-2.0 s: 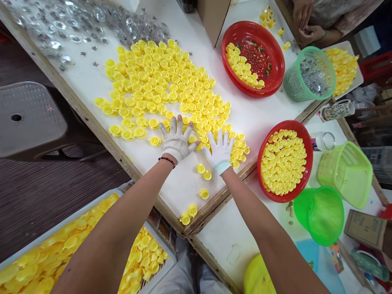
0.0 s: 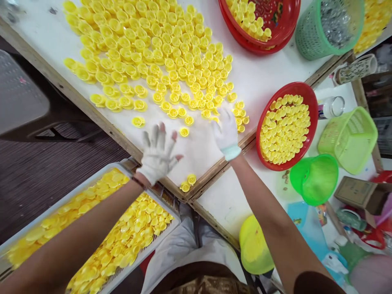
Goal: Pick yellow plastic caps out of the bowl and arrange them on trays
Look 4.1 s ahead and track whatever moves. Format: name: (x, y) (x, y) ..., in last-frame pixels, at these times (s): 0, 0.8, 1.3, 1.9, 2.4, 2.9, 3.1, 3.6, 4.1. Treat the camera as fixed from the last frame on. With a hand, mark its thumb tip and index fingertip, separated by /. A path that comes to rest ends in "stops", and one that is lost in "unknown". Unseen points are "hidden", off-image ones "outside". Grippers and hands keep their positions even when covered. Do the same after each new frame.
yellow plastic cap: (191, 179) (168, 144) (154, 131) stops
left hand: (182, 158)/(178, 136) (175, 154)/(176, 137) (208, 149)/(209, 147) (214, 150)/(213, 150) (208, 158)/(209, 160) (218, 176)/(221, 175) (174, 166)/(174, 166) (141, 148)/(141, 146) (158, 164)/(159, 166)
right hand: (213, 123)/(215, 111) (222, 152)/(218, 152) (228, 147)/(226, 149) (233, 150)/(231, 151) (225, 150)/(222, 153) unknown

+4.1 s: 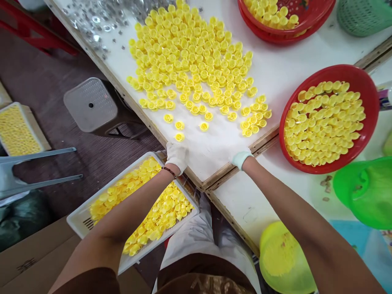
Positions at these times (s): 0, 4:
yellow plastic bowl: (288, 258) (294, 253)
left hand: (181, 153)/(182, 155) (281, 204)/(282, 197)
right hand: (220, 156)/(224, 153) (313, 285)/(313, 275)

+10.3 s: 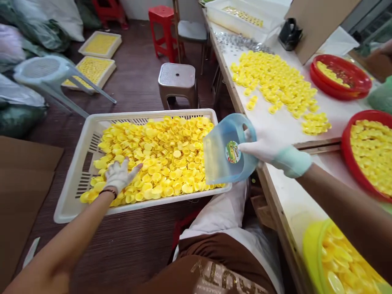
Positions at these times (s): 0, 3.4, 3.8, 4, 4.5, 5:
translucent blue plastic scoop: (230, 151) outside stops
yellow plastic cap: hidden hidden hidden hidden (375, 267) (390, 277)
right hand: (239, 147)/(245, 147) (360, 272)/(351, 257) (316, 268)/(311, 253) (327, 268)/(320, 259) (358, 284)/(352, 278) outside

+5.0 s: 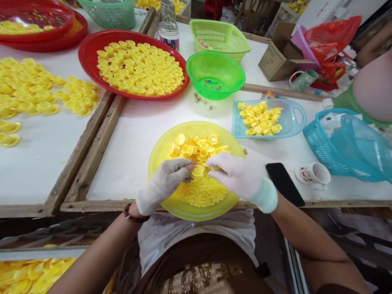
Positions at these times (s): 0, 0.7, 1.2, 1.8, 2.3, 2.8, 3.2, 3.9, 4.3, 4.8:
yellow plastic cap: (198, 171) (194, 167) (129, 175) (31, 187) stops
yellow plastic cap: hidden hidden hidden hidden (200, 171) (198, 177) (143, 159) (80, 171) (50, 177) (50, 177)
left hand: (196, 167)/(196, 175) (187, 165)/(188, 166) unknown
right hand: (209, 171)/(205, 170) (210, 187)/(211, 188) (207, 192)/(207, 190) (197, 194)/(197, 188) (211, 179)/(206, 179) (209, 175)/(205, 175) (200, 201)/(204, 191) (197, 201)/(197, 189) (197, 192)/(197, 192) (202, 179)/(197, 180)

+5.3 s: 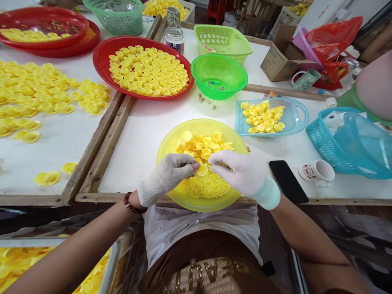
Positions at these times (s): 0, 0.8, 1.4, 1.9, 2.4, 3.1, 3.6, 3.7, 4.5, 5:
yellow plastic cap: (202, 170) (204, 171) (139, 164) (73, 156) stops
yellow plastic cap: hidden hidden hidden hidden (191, 159) (198, 166) (199, 163) (197, 161) (149, 151) (143, 141)
right hand: (212, 166)/(209, 168) (207, 163)/(202, 161) (207, 182)/(207, 182) (199, 192)/(197, 182) (209, 176)/(204, 178) (204, 169)/(201, 170) (206, 168)/(204, 173) (206, 168)/(200, 168) (196, 178)/(193, 177) (204, 182)/(211, 186)

